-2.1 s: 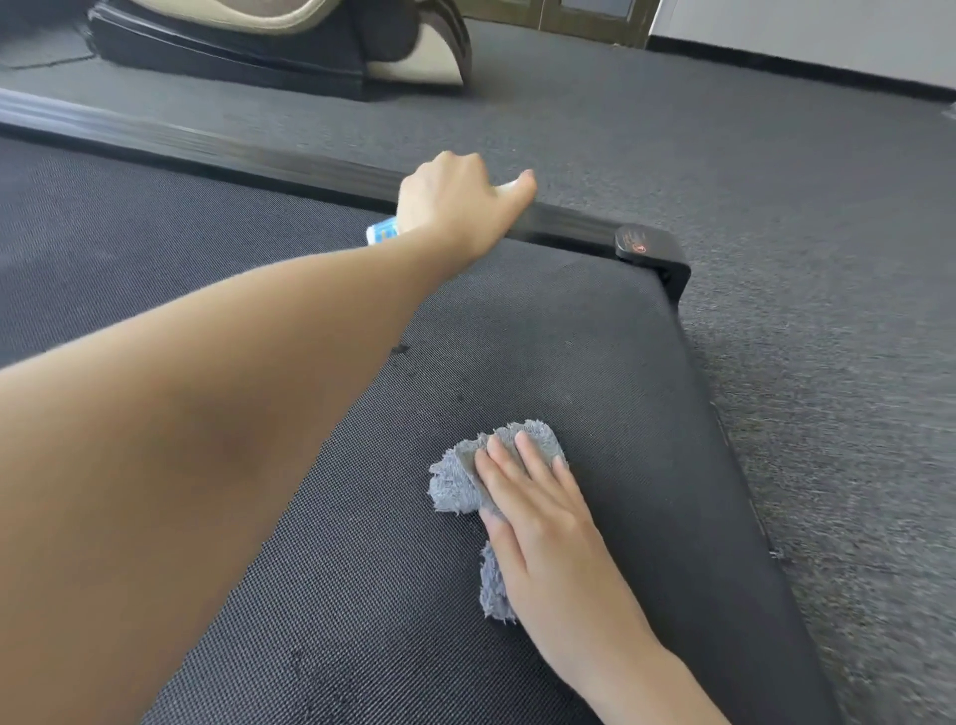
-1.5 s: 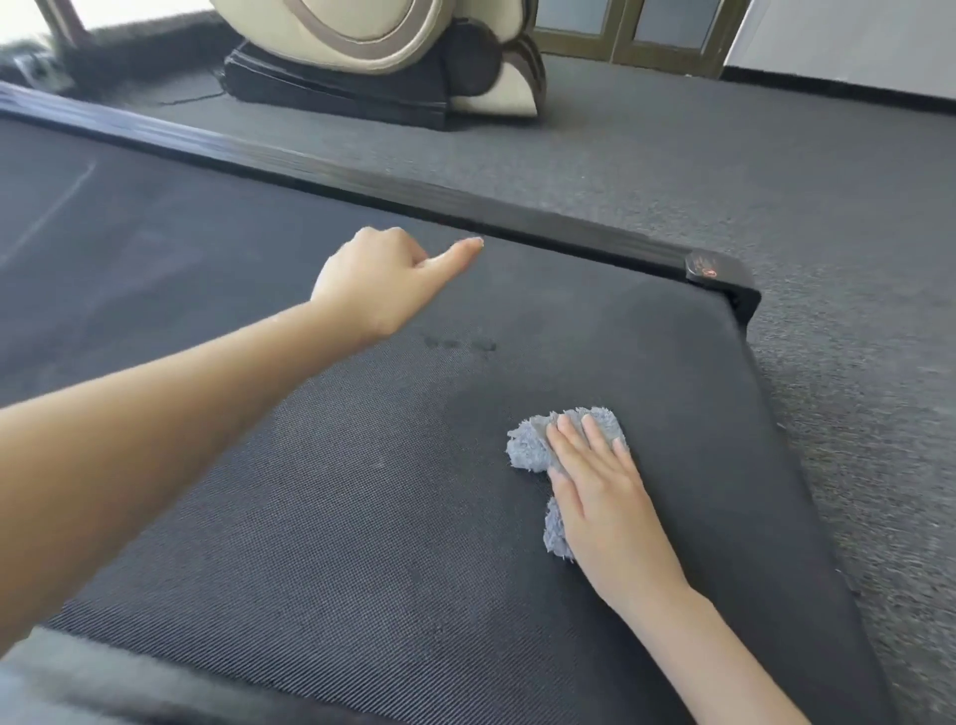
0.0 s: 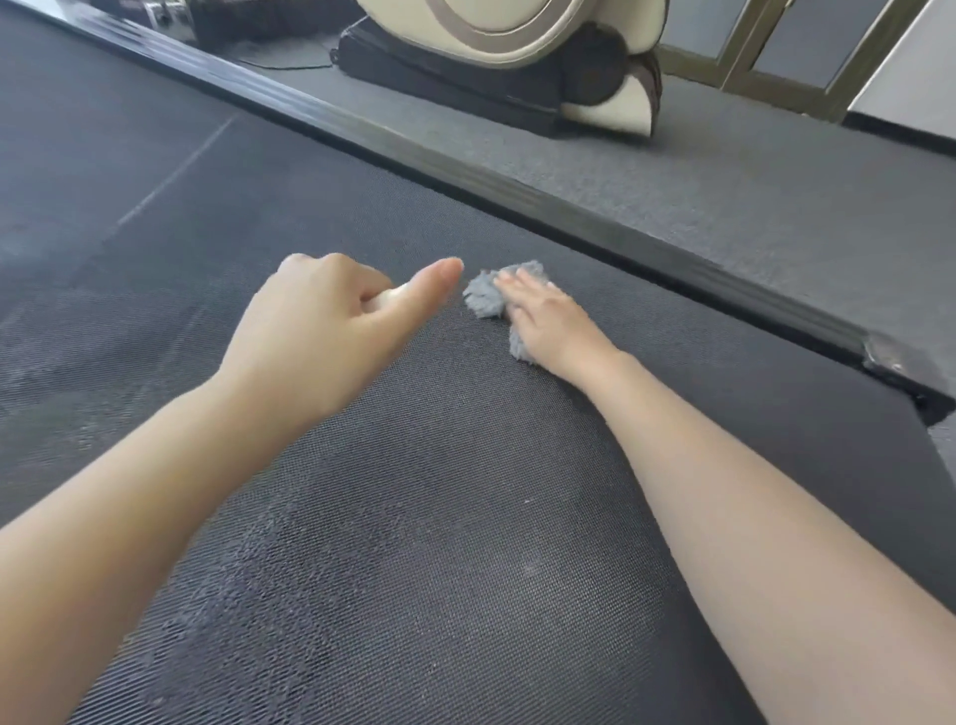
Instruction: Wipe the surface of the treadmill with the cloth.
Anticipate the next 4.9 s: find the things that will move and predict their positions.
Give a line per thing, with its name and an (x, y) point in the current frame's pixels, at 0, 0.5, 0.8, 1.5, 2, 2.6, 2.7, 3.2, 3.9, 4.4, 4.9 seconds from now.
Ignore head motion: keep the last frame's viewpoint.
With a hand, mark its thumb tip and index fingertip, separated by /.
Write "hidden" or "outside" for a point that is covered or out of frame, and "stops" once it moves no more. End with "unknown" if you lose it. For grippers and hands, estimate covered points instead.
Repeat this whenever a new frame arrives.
gray fluffy cleaning cloth: (505, 299) (613, 285) (606, 311) outside (480, 618) (679, 339) (697, 329) (735, 342) outside outside outside
white spray bottle with blue label: (306, 321) (383, 360) (376, 374) hidden hidden hidden hidden hidden (577, 655) hidden hidden
left hand: (456, 266)/(353, 342) (529, 325)/(415, 377) (524, 336)/(402, 392) (512, 357)/(374, 471) (612, 399)/(459, 504) (683, 439)/(523, 495) (693, 443)/(524, 486) (754, 499)/(557, 566) (839, 613)/(600, 667) (918, 634)/(633, 684) (905, 562)/(694, 644)
right hand: (515, 302)/(498, 271) (624, 286)/(612, 267) (607, 312)/(593, 290) outside (528, 623)/(461, 586) (689, 347)/(666, 316) (707, 335)/(685, 305) (746, 355)/(735, 335) outside/(594, 704) outside outside/(687, 718)

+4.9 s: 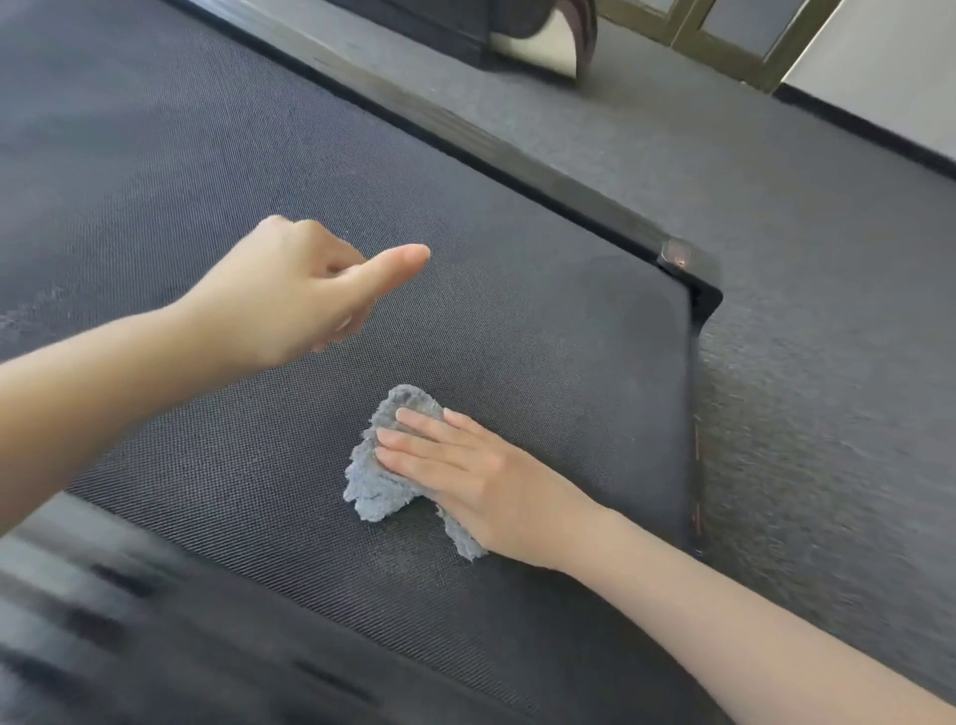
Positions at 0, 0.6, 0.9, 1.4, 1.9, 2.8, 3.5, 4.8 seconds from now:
gray fluffy cleaning cloth: (403, 460) (579, 289) (630, 266) (609, 299) (509, 463) (514, 595) (645, 515) (649, 510)
white spray bottle with blue label: hidden hidden (425, 311) hidden hidden hidden (461, 510) (575, 318)
left hand: (422, 244)/(329, 333) (512, 298)/(402, 345) (534, 293)/(433, 340) (543, 295)/(447, 355) (545, 337)/(426, 405) (661, 401)/(503, 436) (613, 552)/(479, 530) (682, 307)/(606, 335)
right hand: (434, 477)/(386, 441) (585, 298)/(569, 269) (634, 270)/(628, 248) (610, 305)/(601, 279) (520, 491)/(489, 443) (536, 626)/(493, 569) (643, 530)/(630, 473) (650, 530)/(637, 469)

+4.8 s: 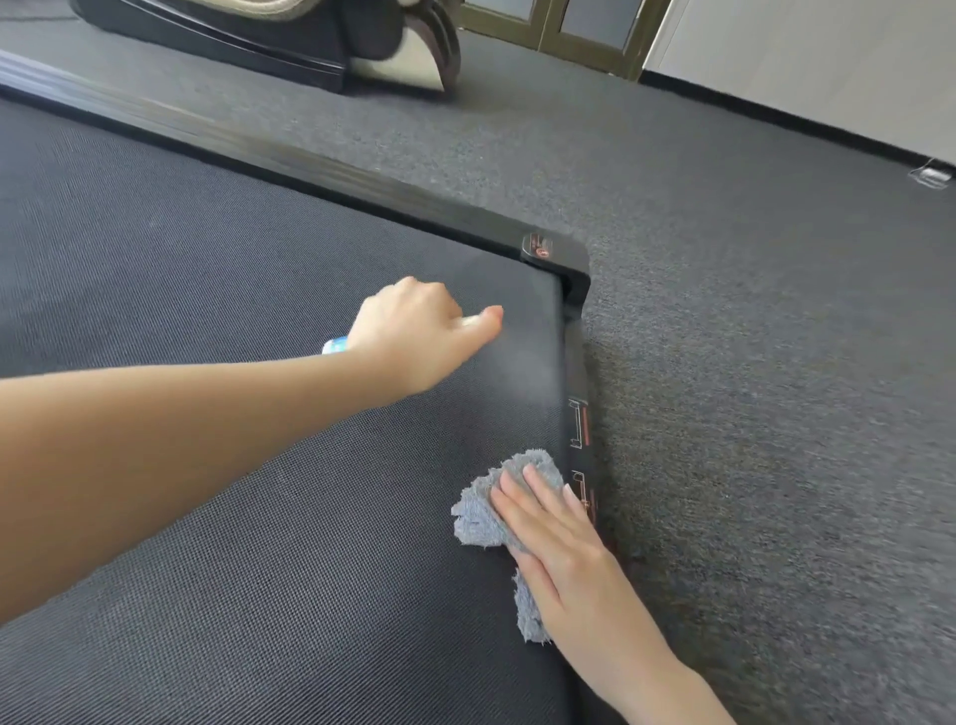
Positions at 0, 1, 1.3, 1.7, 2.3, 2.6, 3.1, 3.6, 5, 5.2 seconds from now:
gray fluffy cleaning cloth: (512, 517) (507, 461) (506, 458) (504, 460) (505, 463) (504, 459) (380, 595) (456, 578) (512, 278) (478, 287)
white spray bottle with blue label: (394, 335) (460, 259) (464, 250) (398, 291) (211, 403) (84, 531) (35, 587) (137, 524) (185, 450) (170, 458)
left hand: (502, 302)/(431, 346) (543, 232)/(496, 263) (535, 228)/(486, 254) (474, 251)/(419, 287) (351, 389)/(253, 409) (265, 513)/(133, 542) (258, 559)/(118, 574) (313, 486)/(185, 526) (349, 403)/(237, 461) (339, 406)/(225, 465)
right hand: (516, 539)/(494, 477) (510, 476)/(489, 425) (510, 475)/(490, 426) (507, 478)/(491, 429) (506, 479)/(489, 429) (504, 471)/(488, 424) (409, 620)/(360, 574) (491, 586)/(436, 565) (519, 291)/(519, 282) (478, 295)/(472, 266)

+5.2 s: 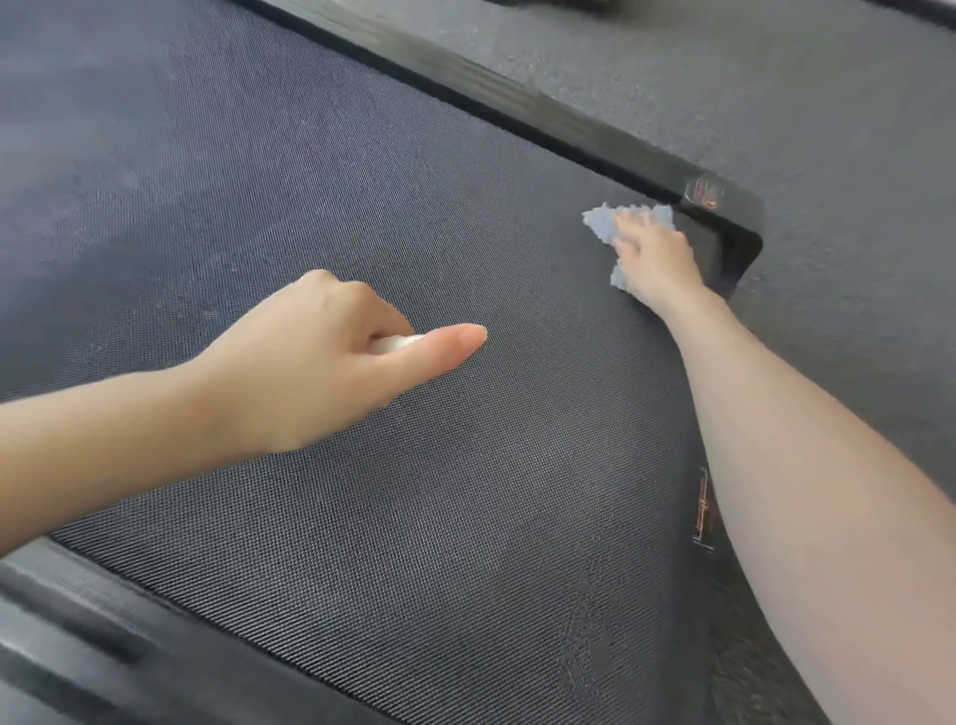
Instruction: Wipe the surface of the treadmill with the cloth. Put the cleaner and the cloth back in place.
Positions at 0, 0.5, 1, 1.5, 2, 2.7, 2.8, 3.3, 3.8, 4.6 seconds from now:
gray fluffy cleaning cloth: (624, 233) (504, 293) (296, 505) (321, 511) (472, 248) (565, 175) (560, 174) (348, 244) (190, 427) (237, 438)
white spray bottle with blue label: (306, 359) (187, 372) (10, 414) outside (118, 273) (81, 263) (35, 266) outside outside outside
left hand: (484, 339)/(351, 377) (411, 345)/(273, 383) (269, 380)/(171, 411) (198, 283)/(121, 354) (284, 204)/(200, 293) (240, 193)/(157, 288) (196, 193)/(129, 301) (104, 166)/(78, 304) outside outside
right hand: (624, 243)/(622, 208) (506, 301)/(490, 261) (313, 537)/(272, 484) (362, 530)/(300, 487) (476, 259)/(456, 227) (569, 173)/(571, 169) (563, 176)/(563, 174) (339, 253)/(322, 214) (206, 463)/(155, 405) (208, 371)/(220, 330)

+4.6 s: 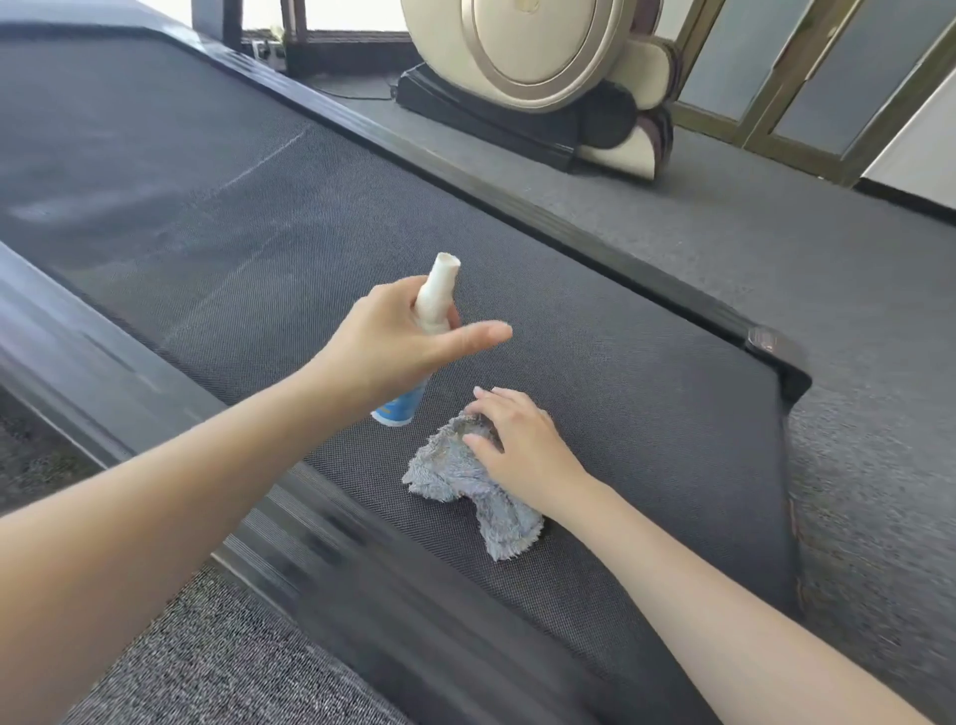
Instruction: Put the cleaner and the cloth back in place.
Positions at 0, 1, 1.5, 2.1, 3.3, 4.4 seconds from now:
gray fluffy cleaning cloth: (472, 478) (568, 336) (663, 228) outside hidden hidden
white spray bottle with blue label: (418, 344) (450, 265) (517, 159) outside hidden hidden
left hand: (518, 328)/(446, 338) (499, 268)/(470, 256) (567, 161)/(544, 146) outside unknown
right hand: (466, 429)/(464, 403) (597, 294)/(584, 293) (701, 172)/(692, 173) outside unknown

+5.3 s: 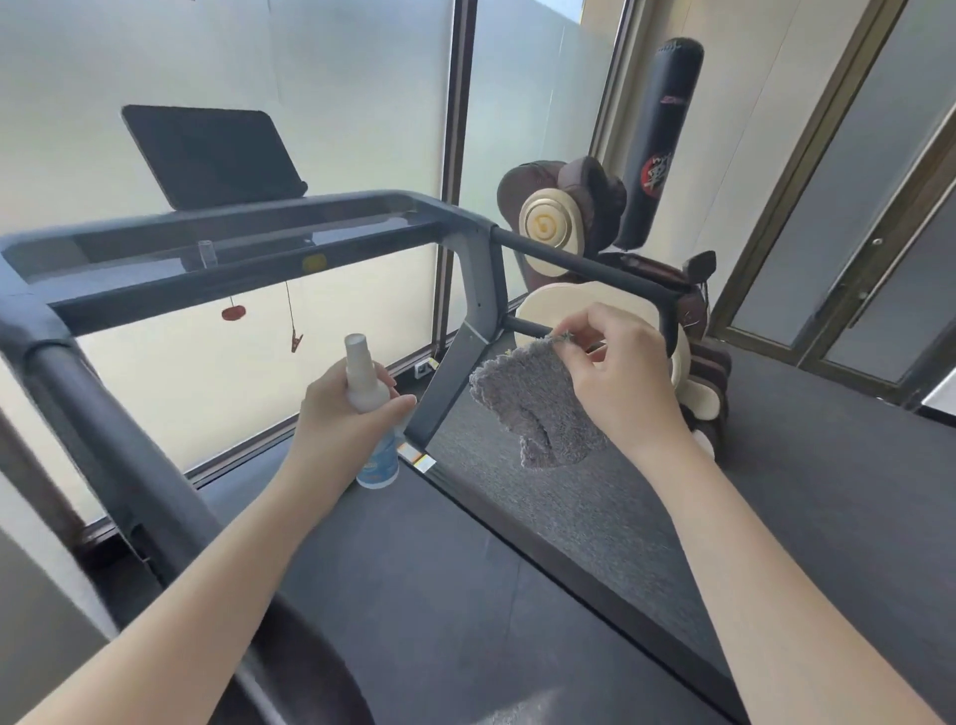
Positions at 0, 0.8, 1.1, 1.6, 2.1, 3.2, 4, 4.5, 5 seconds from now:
gray fluffy cleaning cloth: (538, 401) (366, 309) (291, 284) (254, 239) (217, 211) (202, 218) (200, 209) (243, 225) (244, 243)
white spray bottle with blue label: (369, 414) (254, 290) (177, 264) (149, 224) (127, 193) (167, 215) (144, 205) stops
left hand: (418, 401)/(393, 397) (290, 286)/(270, 275) (210, 259)/(188, 247) (179, 215)/(168, 206) (155, 188)/(134, 178) (184, 209)/(179, 188) (152, 208)/(156, 208) (237, 206)/(247, 211) (238, 188)/(212, 213)
right hand: (562, 336)/(555, 334) (388, 251)/(385, 253) (309, 225)/(308, 228) (265, 187)/(265, 188) (229, 164)/(226, 165) (214, 176)/(216, 177) (213, 160)/(214, 161) (264, 170)/(258, 167) (299, 204)/(298, 211)

